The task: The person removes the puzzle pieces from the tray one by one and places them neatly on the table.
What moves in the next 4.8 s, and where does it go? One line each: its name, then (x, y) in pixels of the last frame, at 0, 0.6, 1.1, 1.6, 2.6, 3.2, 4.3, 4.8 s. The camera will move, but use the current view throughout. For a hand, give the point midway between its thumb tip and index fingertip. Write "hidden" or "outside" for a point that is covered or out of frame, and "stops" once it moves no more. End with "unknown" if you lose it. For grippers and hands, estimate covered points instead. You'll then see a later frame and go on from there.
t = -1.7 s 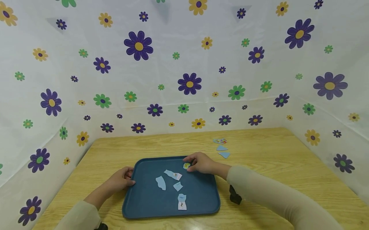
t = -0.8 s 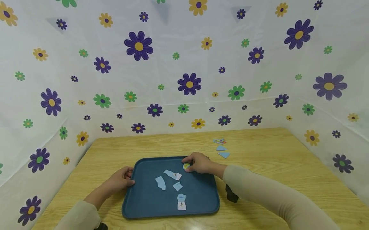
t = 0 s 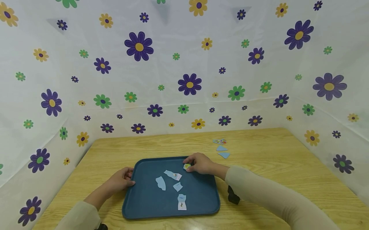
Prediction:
small blue and yellow puzzle piece: (187, 166) (191, 164) (201, 160) (215, 159) (228, 162) stops
right hand: (186, 165) (190, 162) (199, 159) (212, 159) (226, 161) stops

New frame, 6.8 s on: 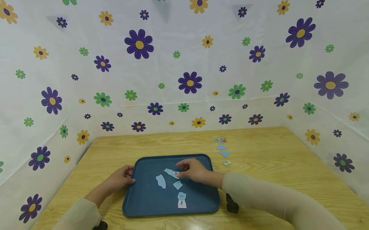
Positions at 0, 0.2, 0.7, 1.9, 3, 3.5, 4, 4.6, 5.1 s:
long blue puzzle piece with white end: (173, 173) (173, 173) (173, 174) (174, 172) (190, 164) (207, 166) (219, 168) (229, 170) (230, 171)
right hand: (177, 169) (176, 171) (174, 172) (177, 170) (193, 164) (208, 165) (220, 166) (230, 169) (231, 169)

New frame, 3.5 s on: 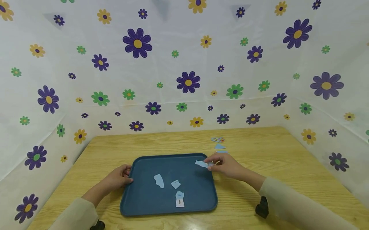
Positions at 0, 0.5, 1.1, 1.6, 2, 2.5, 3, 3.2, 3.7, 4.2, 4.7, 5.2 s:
long blue puzzle piece with white end: (205, 165) (217, 167) (227, 169) (228, 170) stops
right hand: (206, 164) (218, 166) (228, 168) (229, 169) (229, 168) (230, 168) (230, 169) (230, 169) (229, 167) (222, 162) (205, 166) (189, 170)

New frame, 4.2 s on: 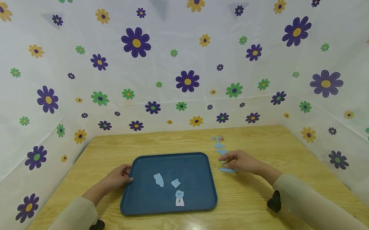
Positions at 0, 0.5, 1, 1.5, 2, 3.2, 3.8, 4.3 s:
small squarish blue puzzle piece: (176, 183) (176, 183) (176, 183) (176, 183) (176, 183) (176, 184) (180, 179) (189, 173)
right hand: (222, 161) (205, 164) (189, 169) (180, 176) (175, 180) (175, 182) (179, 177) (188, 171)

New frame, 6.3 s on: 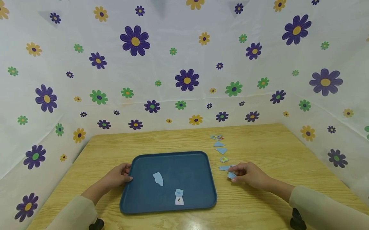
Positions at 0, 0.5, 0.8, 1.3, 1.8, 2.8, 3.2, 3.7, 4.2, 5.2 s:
right hand: (229, 174) (229, 175) (229, 175) (229, 175) (229, 175) (221, 167) (209, 168) (194, 174) (184, 183) (179, 193)

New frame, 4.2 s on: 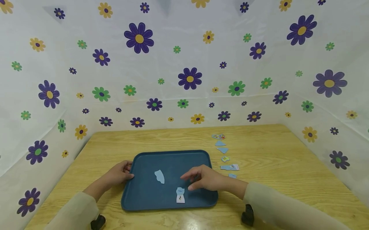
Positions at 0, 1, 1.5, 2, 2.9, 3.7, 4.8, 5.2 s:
blue and white puzzle piece with dark red mark: (180, 195) (180, 195) (182, 197) (181, 198) (185, 188) (195, 182) (224, 177) (230, 180)
right hand: (186, 181) (180, 191) (181, 195) (182, 195) (186, 186) (196, 180) (223, 176) (230, 178)

